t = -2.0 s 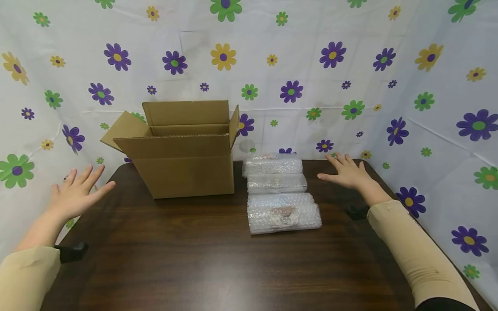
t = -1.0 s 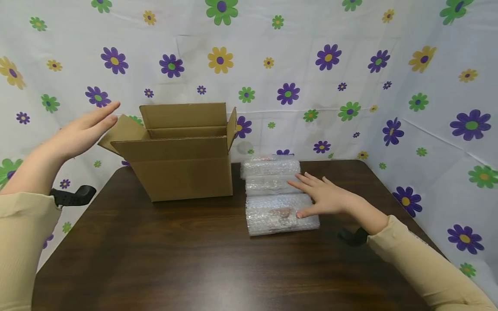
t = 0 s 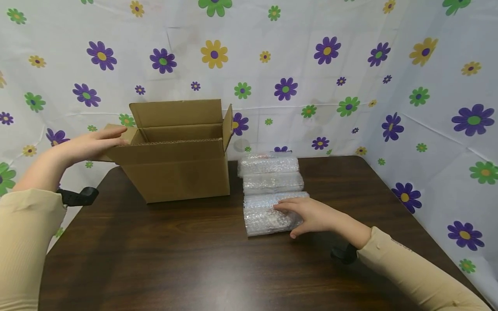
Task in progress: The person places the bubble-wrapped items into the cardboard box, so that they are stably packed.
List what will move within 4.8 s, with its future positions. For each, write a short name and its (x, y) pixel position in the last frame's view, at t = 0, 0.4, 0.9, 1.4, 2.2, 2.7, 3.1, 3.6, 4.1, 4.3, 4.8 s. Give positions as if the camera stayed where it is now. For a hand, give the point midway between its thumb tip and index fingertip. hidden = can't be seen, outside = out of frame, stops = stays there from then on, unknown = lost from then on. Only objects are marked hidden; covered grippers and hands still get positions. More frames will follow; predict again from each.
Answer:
bubble-wrapped roll with brownish contents: (281, 220) (281, 220) (281, 220) (281, 221) (281, 214) (282, 201) (281, 182) (273, 175) (242, 177) (225, 169) (196, 158)
left hand: (122, 133) (120, 142) (122, 150) (124, 156) (125, 157) unknown
right hand: (282, 223) (282, 222) (281, 222) (281, 223) (282, 214) (285, 203) (284, 184) (272, 174) (243, 174) (228, 167) (196, 156)

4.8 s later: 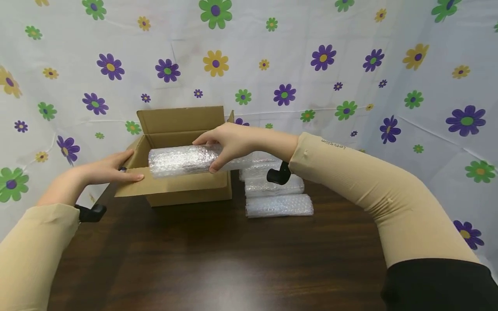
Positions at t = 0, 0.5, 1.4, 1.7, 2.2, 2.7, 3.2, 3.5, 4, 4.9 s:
bubble-wrapped roll with brownish contents: (199, 160) (179, 149) (178, 151) (179, 150) (179, 153) (178, 154) hidden hidden hidden hidden
right hand: (199, 158) (181, 147) (174, 148) (175, 148) (175, 150) (175, 151) (175, 154) (177, 153) (180, 162) (254, 196)

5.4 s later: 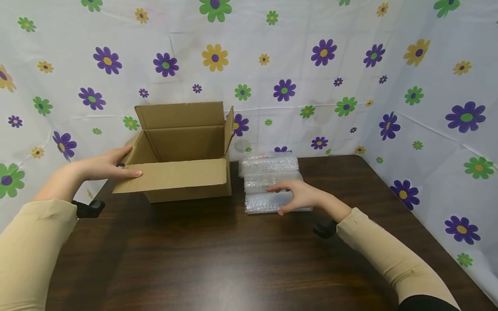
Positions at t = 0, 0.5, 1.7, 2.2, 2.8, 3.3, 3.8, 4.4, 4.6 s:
slim bluish bubble-wrapped item: (278, 202) (278, 202) (278, 204) (277, 204) (278, 202) (278, 198) (279, 196) (277, 192) (276, 189)
right hand: (273, 202) (275, 205) (277, 209) (275, 208) (276, 206) (278, 203) (280, 200) (277, 195) (277, 190)

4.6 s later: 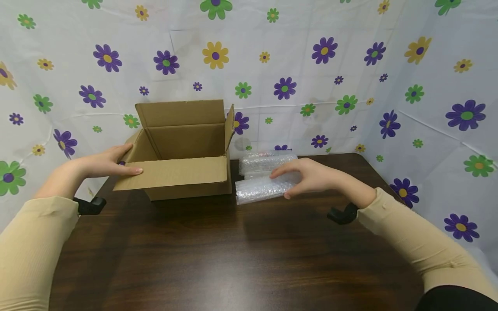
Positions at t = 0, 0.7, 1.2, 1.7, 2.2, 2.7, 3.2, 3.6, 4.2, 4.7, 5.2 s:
slim bluish bubble-wrapped item: (277, 187) (274, 168) (254, 159) (229, 156) (201, 148) (182, 134) (172, 123) (174, 123) (180, 128) (189, 131) (191, 131)
right hand: (278, 188) (275, 169) (254, 159) (229, 156) (203, 149) (178, 134) (167, 121) (169, 121) (177, 126) (184, 129) (186, 131)

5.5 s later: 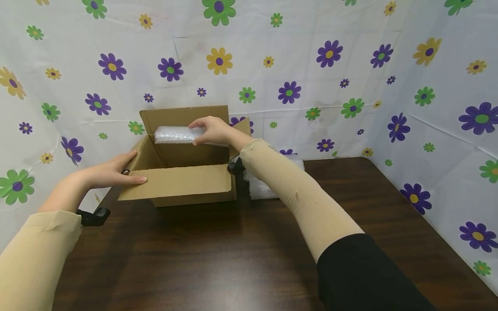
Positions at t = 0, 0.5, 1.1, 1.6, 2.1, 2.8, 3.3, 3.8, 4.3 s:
slim bluish bubble-wrapped item: (192, 135) (191, 141) (201, 163) stops
whitish bubble-wrapped roll: (264, 189) (264, 189) (264, 189) (264, 189) (264, 189) (264, 189) (264, 189) (264, 189) (286, 189)
right hand: (188, 135) (185, 141) (186, 136) (188, 135) (201, 129) (280, 170) (279, 181) (275, 183) (273, 185)

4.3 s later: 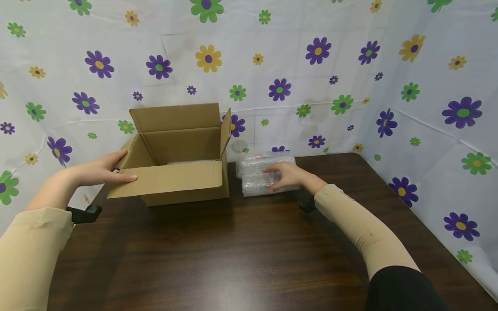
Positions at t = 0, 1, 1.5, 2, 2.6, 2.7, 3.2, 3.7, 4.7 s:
whitish bubble-wrapped roll: (271, 183) (270, 182) (272, 179) (270, 177) (271, 170) (271, 170) (267, 170) (253, 167) (208, 118)
right hand: (265, 182) (264, 183) (267, 181) (267, 177) (270, 167) (270, 166) (268, 165) (260, 155) (199, 108)

